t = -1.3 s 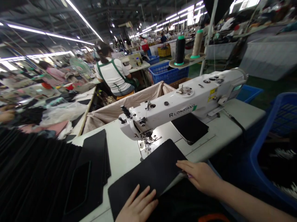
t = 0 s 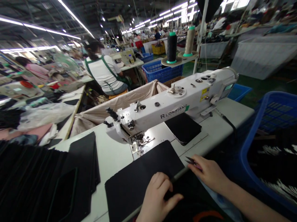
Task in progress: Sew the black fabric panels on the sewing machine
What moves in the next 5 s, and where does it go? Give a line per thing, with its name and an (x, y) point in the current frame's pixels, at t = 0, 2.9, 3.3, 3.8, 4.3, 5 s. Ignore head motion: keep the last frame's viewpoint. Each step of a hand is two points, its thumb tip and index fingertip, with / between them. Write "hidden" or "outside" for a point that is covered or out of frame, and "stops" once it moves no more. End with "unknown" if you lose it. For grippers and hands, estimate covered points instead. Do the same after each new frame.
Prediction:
black fabric panel: (142, 179) outside stops
black fabric panel: (183, 127) (160, 177) (142, 191) (137, 187) (138, 183) (137, 184)
small thread snips: (194, 163) hidden (147, 156) stops
left hand: (177, 193)/(173, 188) (160, 181)/(161, 164) (139, 199)/(140, 183) (141, 171)/(139, 156) (140, 169)/(137, 154) (140, 168)/(138, 154)

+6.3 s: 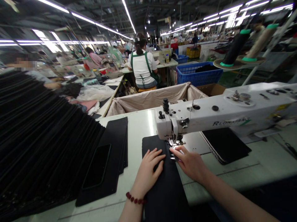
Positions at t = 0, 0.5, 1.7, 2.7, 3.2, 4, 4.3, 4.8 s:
black fabric panel: (162, 175) (161, 164) (152, 134) (150, 128) (150, 128) (149, 129) (149, 132) (148, 187)
small thread snips: (175, 158) (175, 158) (176, 159) (176, 158) (176, 159) (177, 159) (178, 159) (173, 181)
right hand: (181, 159)/(171, 149) (181, 160)/(172, 149) (181, 160)/(171, 149) (180, 160)/(172, 150) (181, 160)/(172, 150) (180, 160)/(172, 151) (181, 160)/(172, 151) (179, 183)/(165, 172)

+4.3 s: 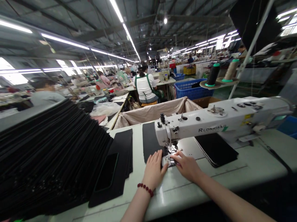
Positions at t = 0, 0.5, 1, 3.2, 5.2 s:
black fabric panel: (151, 141) (150, 187) (158, 185) (169, 198) (12, 127)
small thread snips: (175, 163) (171, 181) (202, 201) (214, 168) (220, 160)
left hand: (167, 165)/(163, 152) outside/(163, 211) unknown
right hand: (178, 164)/(171, 157) (176, 183)/(164, 173) (211, 206)/(194, 188) (207, 171)/(208, 176) (215, 161)/(209, 149)

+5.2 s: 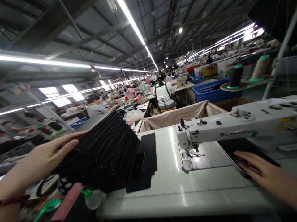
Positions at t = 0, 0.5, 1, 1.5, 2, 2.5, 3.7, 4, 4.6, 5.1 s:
black fabric panel: (93, 128) (113, 114) stops
black fabric panel: (246, 154) (246, 151) (218, 190) (184, 186) (189, 182) (188, 183) (185, 177) (184, 171) (180, 157) (175, 146)
small thread snips: (250, 167) (249, 169) (218, 167) (194, 165) (196, 166) stops
right hand: (242, 168)/(235, 154) (253, 170)/(245, 165) unknown

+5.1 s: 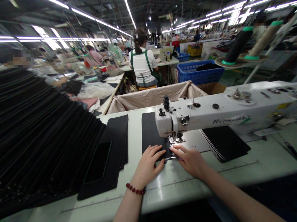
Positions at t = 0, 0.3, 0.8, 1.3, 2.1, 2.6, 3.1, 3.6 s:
black fabric panel: (153, 135) (152, 130) (151, 127) (151, 126) (149, 126) (149, 158) (157, 194) (165, 182)
small thread snips: (176, 157) (176, 157) (176, 157) (176, 157) (177, 157) (180, 156) (199, 189) (242, 192)
left hand: (162, 160)/(167, 151) (163, 158)/(167, 148) (165, 157)/(165, 143) (165, 155)/(166, 142) (164, 154)/(163, 139) (165, 162)/(156, 149) unknown
right hand: (181, 158)/(171, 149) (181, 158)/(171, 149) (181, 158)/(171, 149) (182, 158)/(171, 149) (181, 158)/(172, 149) (183, 157)/(174, 149) (205, 193)/(189, 178) (235, 189)/(233, 193)

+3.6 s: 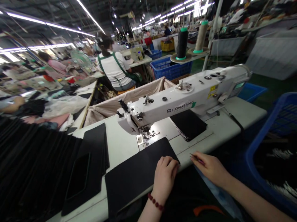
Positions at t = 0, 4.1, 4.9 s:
black fabric panel: (141, 173) outside outside
black fabric panel: (188, 123) (156, 170) (144, 173)
small thread snips: (198, 160) hidden (150, 150)
left hand: (177, 166)/(179, 163) (159, 178)/(156, 160) (142, 160)/(141, 146)

